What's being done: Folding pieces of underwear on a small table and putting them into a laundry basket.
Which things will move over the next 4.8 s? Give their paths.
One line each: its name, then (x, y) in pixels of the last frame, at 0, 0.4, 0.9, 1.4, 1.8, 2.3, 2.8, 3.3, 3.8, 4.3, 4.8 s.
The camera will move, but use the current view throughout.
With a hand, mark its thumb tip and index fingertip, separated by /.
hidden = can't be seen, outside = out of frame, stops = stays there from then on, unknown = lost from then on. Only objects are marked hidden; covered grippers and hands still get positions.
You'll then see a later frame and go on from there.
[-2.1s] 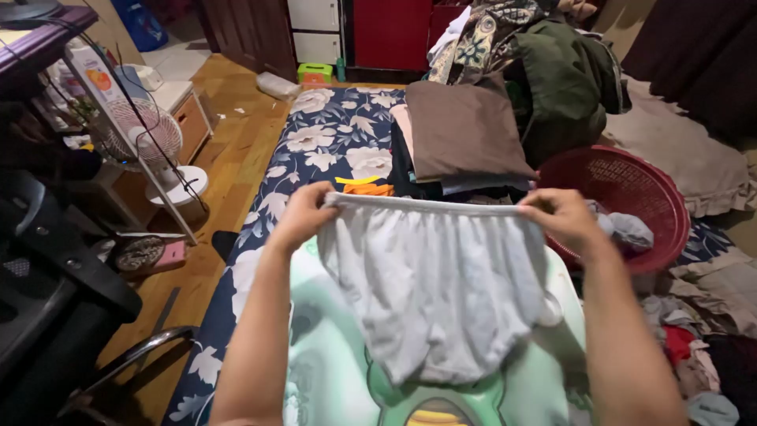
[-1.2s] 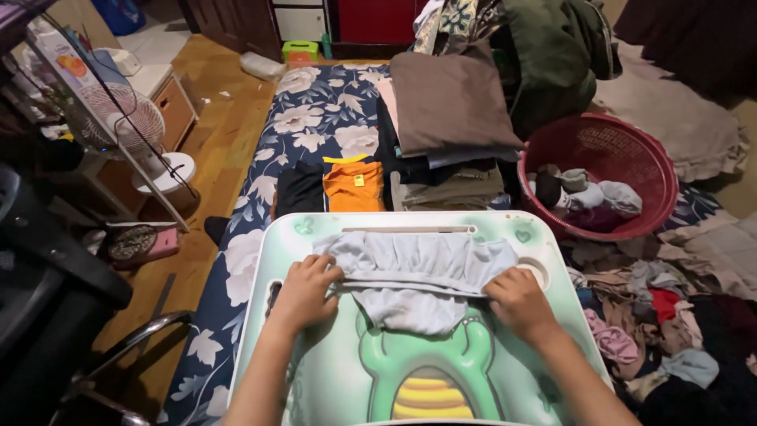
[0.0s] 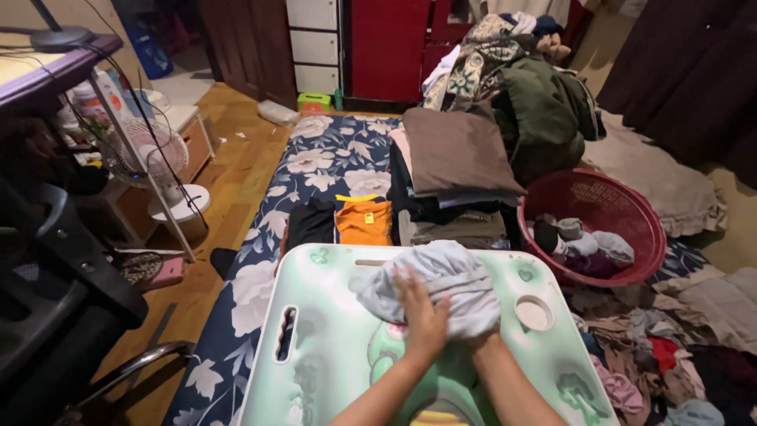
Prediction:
light grey underwear: (440, 286) (450, 291) (416, 258) (426, 290) (431, 285) (434, 273) (434, 263) (446, 263) (453, 258) (448, 254) (450, 262)
left hand: (452, 297)/(413, 267) (417, 272)/(437, 269) (397, 267)/(420, 260) (402, 295)/(416, 260) (409, 310)/(421, 291) (424, 282)/(422, 277) (423, 256)/(416, 239) (440, 268)/(437, 255) (450, 271)/(438, 251) (443, 264)/(431, 250) (435, 266)/(431, 256)
right hand: (468, 274)/(444, 263) (461, 280)/(439, 268) (442, 294)/(418, 289) (445, 304)/(424, 282) (456, 316)/(442, 288) (446, 294)/(445, 278) (450, 254)/(455, 259) (448, 248)/(468, 251) (458, 269)/(468, 264) (449, 262)/(461, 264) (468, 258)/(458, 257)

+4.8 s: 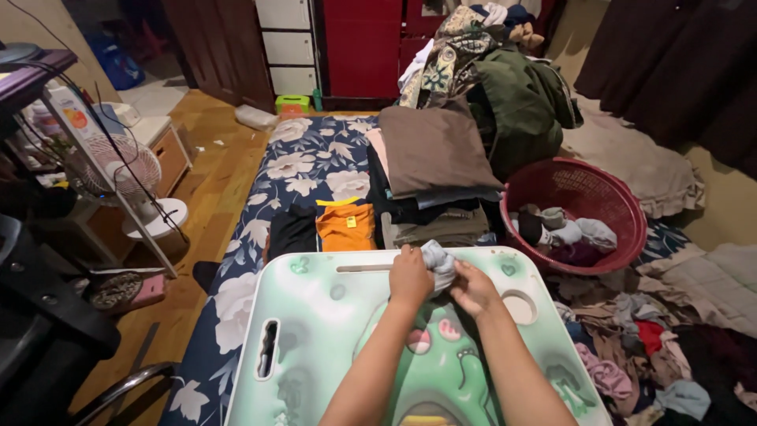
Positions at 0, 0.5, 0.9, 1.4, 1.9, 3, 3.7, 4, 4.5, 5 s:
light grey underwear: (439, 265) (441, 297) (419, 282) (420, 288) (435, 321) (456, 300) (478, 292) (538, 261) (512, 211) (512, 211)
left hand: (423, 270)/(418, 261) (427, 285)/(445, 284) (414, 283)/(424, 277) (405, 275)/(422, 265) (402, 281)/(392, 283) (461, 290)/(450, 273) (483, 253)/(476, 247) (504, 237)/(509, 237) (547, 247)/(550, 243) (603, 301)/(615, 308)
right hand: (457, 260)/(446, 259) (443, 264)/(433, 268) (442, 273)/(450, 256) (446, 259)/(439, 256) (440, 272)/(441, 262) (474, 266)/(468, 267) (494, 297)/(492, 280) (553, 267)/(550, 265) (553, 236)/(555, 233) (587, 301)/(589, 298)

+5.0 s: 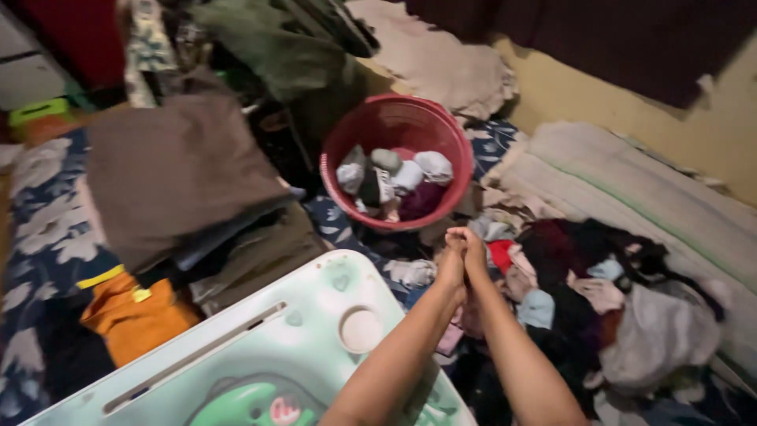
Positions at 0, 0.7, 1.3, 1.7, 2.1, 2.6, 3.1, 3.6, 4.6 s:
pale pink underwear: (520, 270) (520, 270) (520, 270) (519, 258) (495, 223) (217, 328) outside outside outside
left hand: (458, 240)/(471, 241) (519, 270)/(520, 279) (468, 252)/(471, 252) (495, 265)/(494, 260) (515, 264)/(489, 226) (35, 371)/(97, 323) outside outside outside
right hand: (449, 236)/(451, 231) (532, 271)/(543, 265) (480, 276)/(489, 259) (524, 268)/(531, 260) (512, 231)/(507, 230) (363, 242)/(366, 240) outside/(122, 408) (191, 362)/(204, 349) (238, 252)/(254, 249)

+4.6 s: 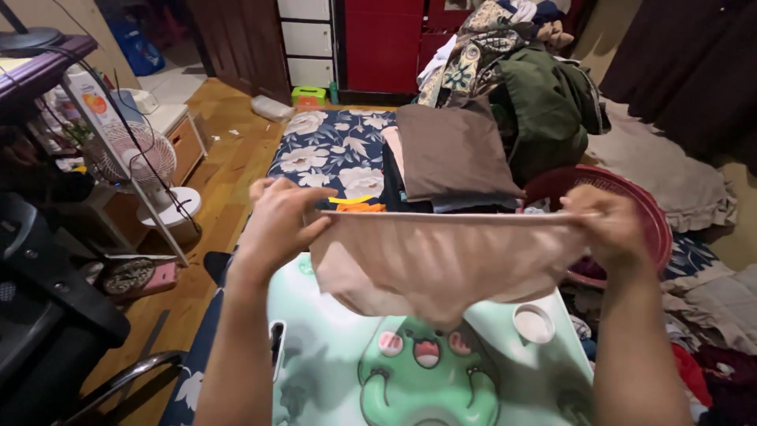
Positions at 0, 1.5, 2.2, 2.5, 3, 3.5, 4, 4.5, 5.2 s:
pale pink underwear: (440, 263) (432, 303) (419, 290) (446, 295) (432, 297) (452, 287) (439, 294) (437, 295) (439, 279)
left hand: (338, 222)/(335, 207) (355, 281)/(352, 266) (442, 317)/(445, 281) (444, 297)/(421, 275) (405, 283)/(424, 279) (424, 290)/(436, 270) (425, 334)/(418, 316) (420, 311)/(424, 298) (425, 270)/(424, 267)
right hand: (576, 210)/(574, 215) (505, 293)/(504, 275) (463, 300)/(463, 269) (474, 278)/(448, 261) (472, 300)/(457, 272) (452, 295)/(454, 272) (453, 329)/(446, 304) (449, 320)/(447, 295) (446, 273)/(453, 275)

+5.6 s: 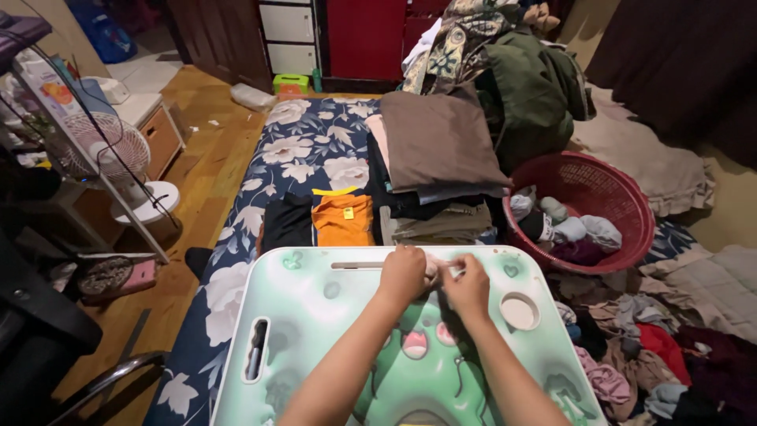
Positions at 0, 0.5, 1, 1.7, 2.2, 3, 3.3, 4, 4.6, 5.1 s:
pale pink underwear: (432, 267) (426, 266) (444, 293) (419, 278) (430, 270) (425, 274) (442, 279) (432, 262) (434, 258) (535, 244)
left hand: (421, 274)/(416, 265) (424, 279)/(413, 269) (426, 280)/(443, 282) (413, 270)/(407, 259) (418, 256)/(424, 266) (418, 267)/(408, 266) (421, 269)/(415, 241) (417, 263)/(408, 241) (443, 254)/(427, 237) (539, 264)/(533, 256)
right hand: (441, 264)/(449, 260) (442, 270)/(435, 264) (455, 269)/(437, 273) (442, 282)/(448, 267) (445, 270)/(443, 252) (444, 258)/(436, 255) (463, 255)/(456, 245) (454, 267)/(465, 247) (450, 268)/(440, 264) (545, 256)/(538, 252)

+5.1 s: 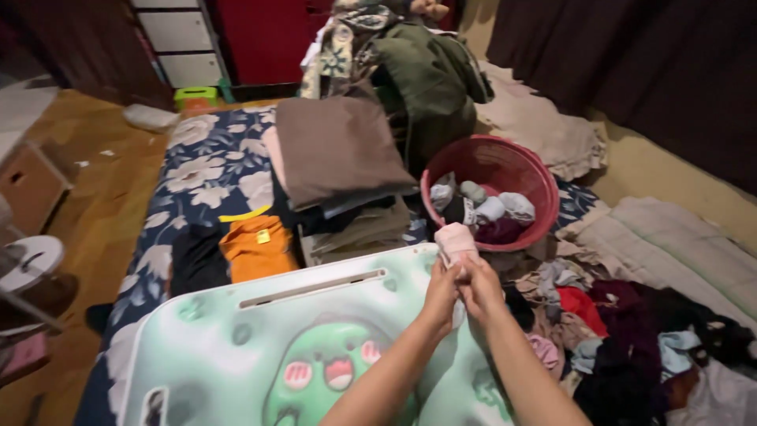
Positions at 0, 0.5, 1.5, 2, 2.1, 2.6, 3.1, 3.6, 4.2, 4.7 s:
pale pink underwear: (455, 245) (470, 207) stops
red underwear: (581, 309) (581, 309) (583, 322) (556, 285) (518, 273) (307, 296) (300, 319) (306, 319) (293, 306) (285, 301)
left hand: (459, 267)/(455, 257) (496, 264)/(493, 249) (593, 364)/(598, 365) (517, 247)/(527, 234) (462, 220)/(473, 206) (267, 267)/(278, 270) (255, 288)/(256, 275) (278, 303)/(283, 313) (235, 314)/(222, 317) (242, 301)/(232, 301)
right hand: (464, 256)/(459, 252) (493, 240)/(496, 236) (579, 336)/(589, 337) (552, 260)/(543, 244) (537, 248)/(532, 237) (378, 248)/(388, 248) (368, 276)/(363, 271) (380, 290)/(392, 307) (387, 308)/(396, 304) (363, 286)/(376, 292)

